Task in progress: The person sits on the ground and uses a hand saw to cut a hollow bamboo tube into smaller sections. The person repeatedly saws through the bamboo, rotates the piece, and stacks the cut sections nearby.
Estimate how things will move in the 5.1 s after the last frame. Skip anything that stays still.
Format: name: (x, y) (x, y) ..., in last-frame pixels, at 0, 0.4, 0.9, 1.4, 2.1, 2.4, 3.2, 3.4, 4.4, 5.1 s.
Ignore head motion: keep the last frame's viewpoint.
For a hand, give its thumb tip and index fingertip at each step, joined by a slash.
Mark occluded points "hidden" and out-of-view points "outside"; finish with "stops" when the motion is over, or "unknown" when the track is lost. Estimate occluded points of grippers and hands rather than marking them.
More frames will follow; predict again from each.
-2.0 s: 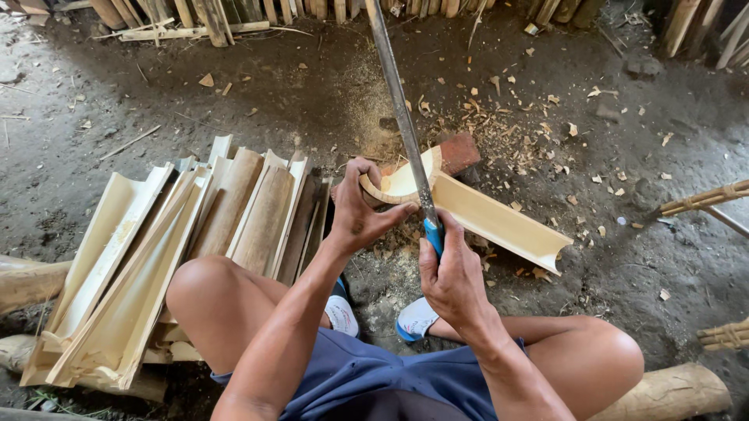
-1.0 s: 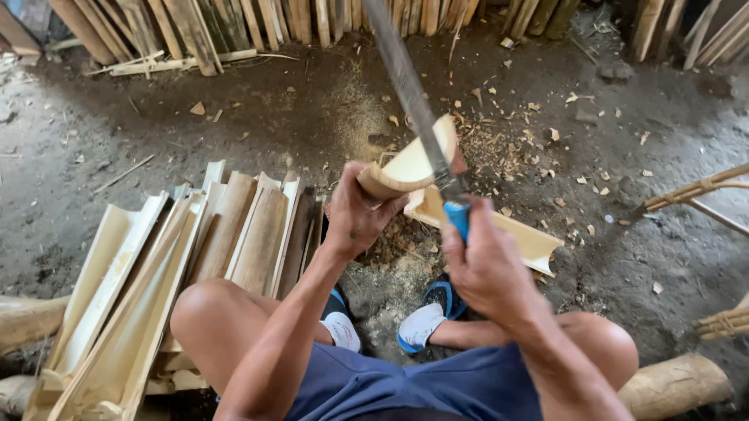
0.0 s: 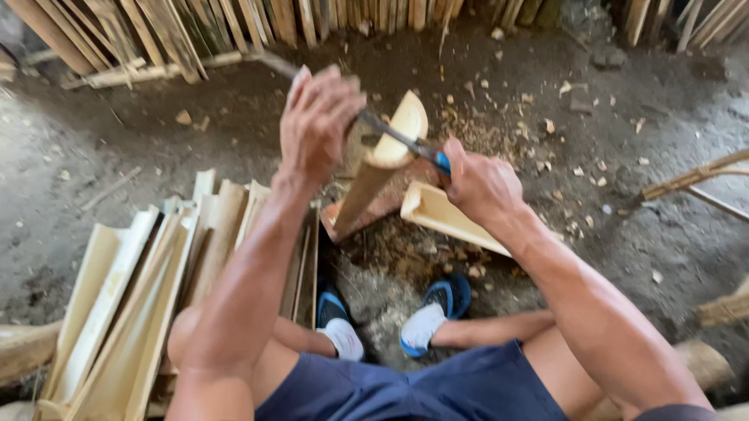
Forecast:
blue-handled machete: (363, 115) (407, 109) (432, 122) (507, 218) (526, 233) (544, 228) (523, 204) (512, 202) (243, 232) (397, 208)
half bamboo section: (384, 158) (404, 136) (416, 181) (398, 205) (417, 220) (450, 256) (444, 270) (438, 272) (161, 282) (213, 262)
left hand: (357, 100)/(364, 95) (427, 154)/(385, 138) (421, 221)/(386, 204) (336, 214)/(261, 180) (417, 237)/(417, 191) (450, 275)/(455, 236) (448, 289)/(454, 247) (451, 284)/(458, 257) (195, 277)/(166, 253) (369, 228)/(371, 221)
right hand: (444, 162)/(454, 160) (430, 183)/(448, 178) (475, 207)/(495, 206) (502, 244)/(518, 246) (504, 235)/(503, 241) (517, 240)/(516, 248) (501, 232)/(502, 240) (494, 229)/(495, 236) (270, 271)/(285, 271) (397, 246)/(405, 254)

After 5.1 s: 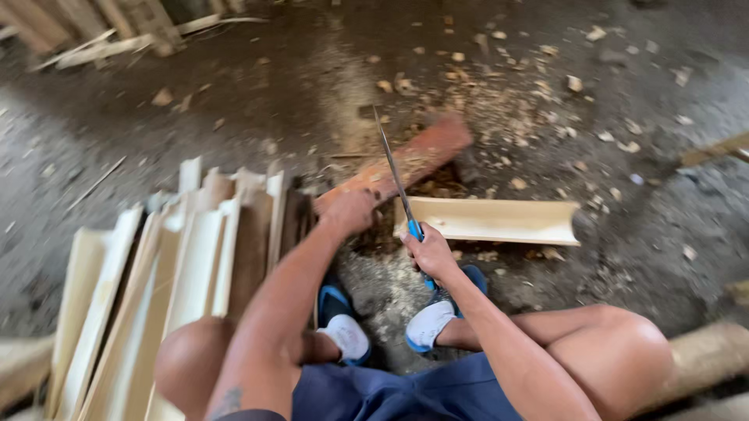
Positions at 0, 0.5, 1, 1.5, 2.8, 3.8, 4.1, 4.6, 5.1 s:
blue-handled machete: (400, 193) (502, 195) (486, 134) (427, 132) (362, 121) (363, 84) (319, 102) (375, 216) (391, 234)
half bamboo section: (489, 220) (478, 220) (451, 185) (358, 169) (395, 174) (424, 130) (362, 127) (343, 117) (344, 122)
left hand: (371, 214)/(372, 205) (463, 242)/(464, 241) (447, 214)/(413, 197) (377, 190)/(332, 161) (380, 198)/(337, 149) (430, 141)/(416, 134) (374, 140)/(359, 146) (367, 142)/(352, 145) (357, 131)/(342, 143)
right hand: (401, 235)/(410, 242) (490, 233)/(490, 238) (477, 223)/(482, 219) (428, 251)/(441, 208) (420, 215)/(431, 224) (411, 206)/(423, 190) (374, 222)/(380, 191) (368, 212)/(375, 201) (390, 246)/(400, 240)

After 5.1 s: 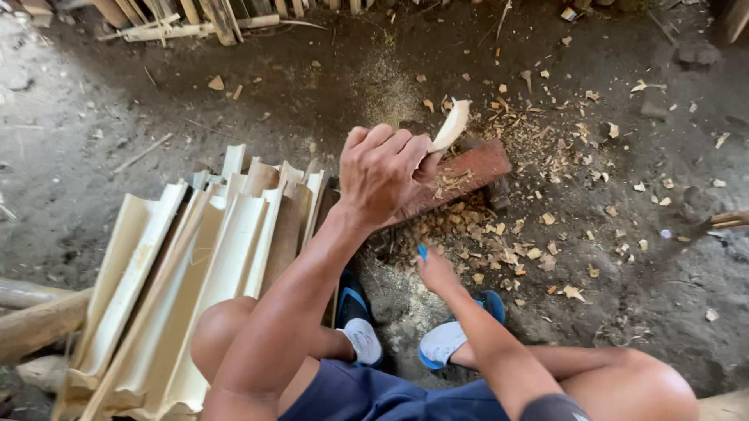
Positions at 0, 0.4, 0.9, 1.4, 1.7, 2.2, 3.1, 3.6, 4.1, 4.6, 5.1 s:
blue-handled machete: (419, 243) (440, 238) (343, 231) (217, 280) (233, 260) (310, 233) outside (611, 390) outside outside (516, 277)
half bamboo section: (435, 140) (354, 154) (206, 228) (15, 344) (78, 331) (144, 302) stops
whole hollow bamboo tube: (723, 409) (723, 409) (723, 409) (723, 409) (723, 409) (723, 409) (723, 409) outside outside outside (436, 169)
left hand: (431, 146)/(412, 156) (357, 113)/(339, 131) (230, 111)/(210, 119) (126, 205)/(63, 133) (147, 311)/(105, 280) (229, 223)/(214, 193) outside outside outside (744, 374)/(732, 399) (477, 250)/(408, 178)
right hand: (417, 256)/(427, 251) (461, 282)/(463, 289) (381, 276)/(390, 271) (250, 307)/(264, 304) (261, 288)/(272, 288) (332, 275)/(339, 271) outside outside outside outside (514, 336)/(520, 332)

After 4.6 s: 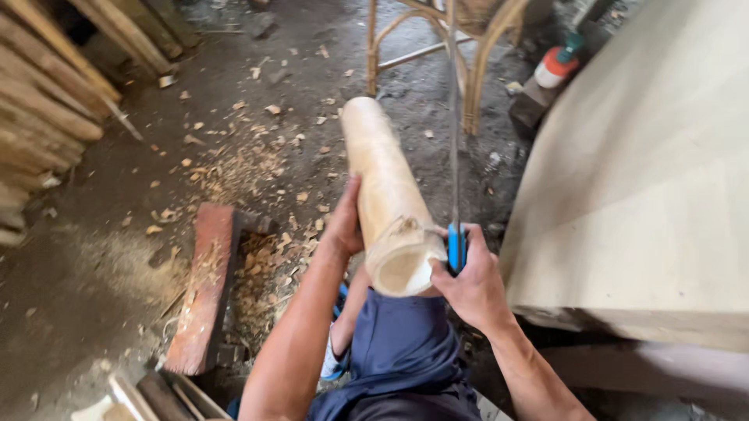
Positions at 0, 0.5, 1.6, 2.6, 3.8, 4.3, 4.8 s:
blue-handled machete: (454, 158) (237, 270) (207, 300) (141, 343) (120, 337) (226, 281) (191, 319)
whole hollow bamboo tube: (389, 193) outside outside outside outside outside outside
left hand: (357, 173)/(393, 182) (139, 304)/(36, 328) (34, 397)/outside outside outside outside outside
right hand: (428, 257)/(446, 231) (278, 300)/(285, 292) (246, 323)/(242, 301) (189, 364)/(183, 345) (190, 354)/(187, 339) (256, 307)/(262, 297) (206, 328)/(206, 315)

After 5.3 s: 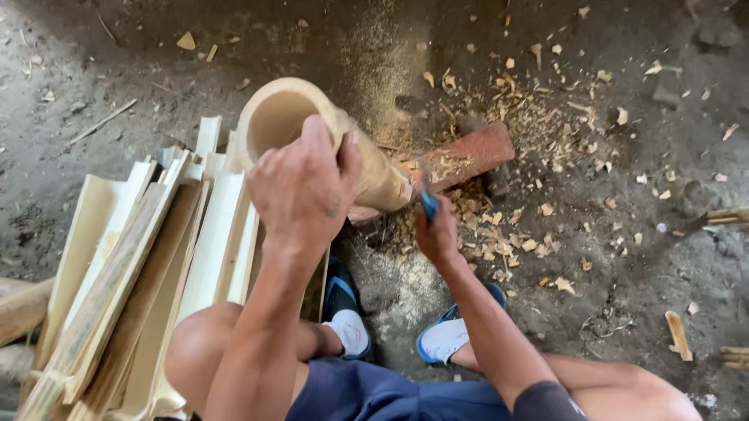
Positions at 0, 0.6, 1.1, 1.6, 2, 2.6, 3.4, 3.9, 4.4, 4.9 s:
blue-handled machete: (424, 178) (405, 173) (398, 171) (399, 172) (416, 183) (407, 179) (395, 176) (414, 178) (368, 158) (419, 191)
whole hollow bamboo tube: (328, 150) (341, 144) (339, 144) (344, 147) (343, 153) (329, 169) (327, 163) (323, 161) (334, 165) (333, 173)
left hand: (352, 133)/(330, 153) (384, 127)/(365, 145) (379, 135)/(358, 149) (386, 140)/(367, 157) (368, 155)/(344, 161) (330, 155)/(304, 165) (337, 152)/(310, 167) (322, 148)/(296, 164) (335, 175)/(301, 191) (330, 176)/(300, 195)
right hand: (420, 202)/(425, 203) (413, 210)/(421, 212) (407, 216)/(415, 216) (406, 221)/(414, 223) (418, 232)/(423, 235) (408, 231)/(418, 220) (406, 224)/(415, 215) (403, 225)/(412, 218) (405, 222)/(413, 216) (422, 229)/(429, 226)

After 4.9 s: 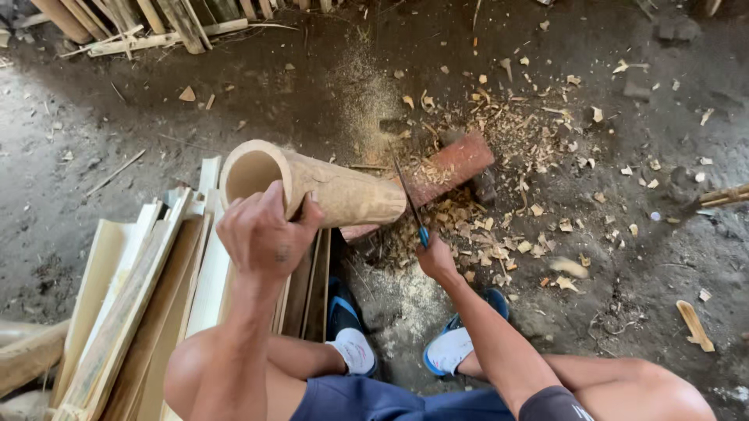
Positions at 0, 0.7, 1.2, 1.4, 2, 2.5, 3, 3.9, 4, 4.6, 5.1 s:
blue-handled machete: (411, 201) (416, 204) (391, 200) (333, 162) (394, 191) (391, 193) (402, 193) (393, 191) (394, 181) (400, 205) (391, 203)
whole hollow bamboo tube: (314, 189) (317, 190) (303, 190) (300, 188) (300, 194) (292, 200) (289, 199) (294, 199) (294, 204) (300, 202) (298, 216)
left hand: (312, 192)/(284, 213) (313, 209)/(280, 220) (294, 185)/(268, 191) (307, 189)/(276, 209) (294, 186)/(274, 197) (281, 199)/(259, 215) (277, 193)/(258, 200) (288, 203)/(267, 220) (287, 222)/(270, 226) (292, 220)/(263, 231) (296, 239)/(253, 260)
right hand: (417, 238)/(424, 234) (421, 235)/(430, 240) (401, 234)/(406, 222) (374, 234)/(378, 216) (401, 234)/(410, 229) (403, 240)/(412, 230) (403, 236)/(410, 233) (401, 230)/(410, 227) (399, 233)/(407, 229) (405, 241)/(410, 238) (409, 246)/(414, 241)

